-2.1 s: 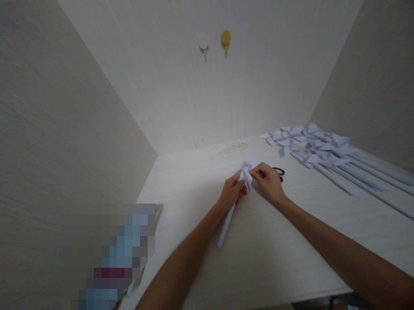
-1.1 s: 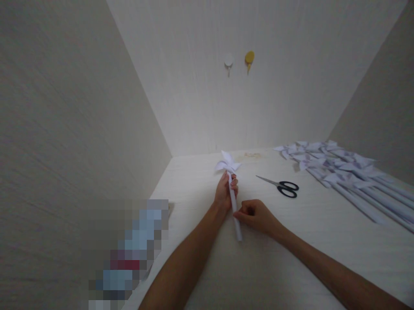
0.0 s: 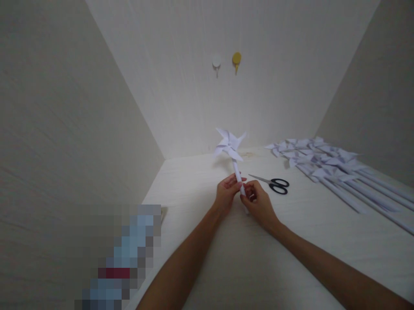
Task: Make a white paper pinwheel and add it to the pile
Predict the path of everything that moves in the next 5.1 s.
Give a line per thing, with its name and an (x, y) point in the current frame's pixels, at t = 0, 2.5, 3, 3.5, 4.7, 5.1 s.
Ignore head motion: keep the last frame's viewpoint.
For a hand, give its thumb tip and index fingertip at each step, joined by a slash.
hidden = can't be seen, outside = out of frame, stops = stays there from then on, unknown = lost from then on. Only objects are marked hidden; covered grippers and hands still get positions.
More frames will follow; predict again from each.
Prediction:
white paper pinwheel: (236, 168) (395, 195) (393, 195) (389, 194) hidden hidden
left hand: (243, 184)/(240, 174) (242, 186)/(243, 186) (242, 187)/(244, 186) (242, 187)/(244, 187) (242, 191)/(245, 191) (244, 192)/(246, 192)
right hand: (243, 196)/(245, 190) outside outside outside (278, 185)/(274, 184) (276, 180)/(276, 180)

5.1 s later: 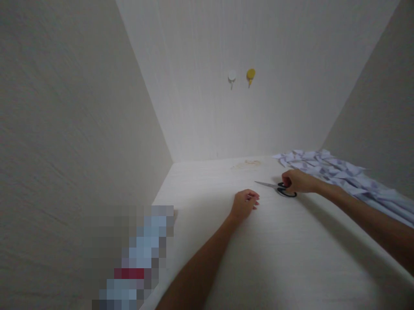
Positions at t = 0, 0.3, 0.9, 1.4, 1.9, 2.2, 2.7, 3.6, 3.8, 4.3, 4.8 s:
black-handled scissors: (278, 187) (253, 166) (236, 165) (237, 168) stops
left hand: (257, 199)/(259, 199) (257, 200)/(260, 200) (256, 200)/(260, 200) (257, 200)/(261, 200) (257, 200)/(261, 200) (257, 201)/(261, 201) (253, 190)/(251, 205) outside outside outside/(122, 309) (141, 306)/(130, 301)
right hand: (289, 189)/(288, 189) (262, 168)/(262, 167) (243, 166)/(243, 165) (243, 168)/(243, 167) (243, 167)/(242, 168) (241, 166)/(241, 168) (257, 189)/(263, 203) (258, 196)/(264, 211) stops

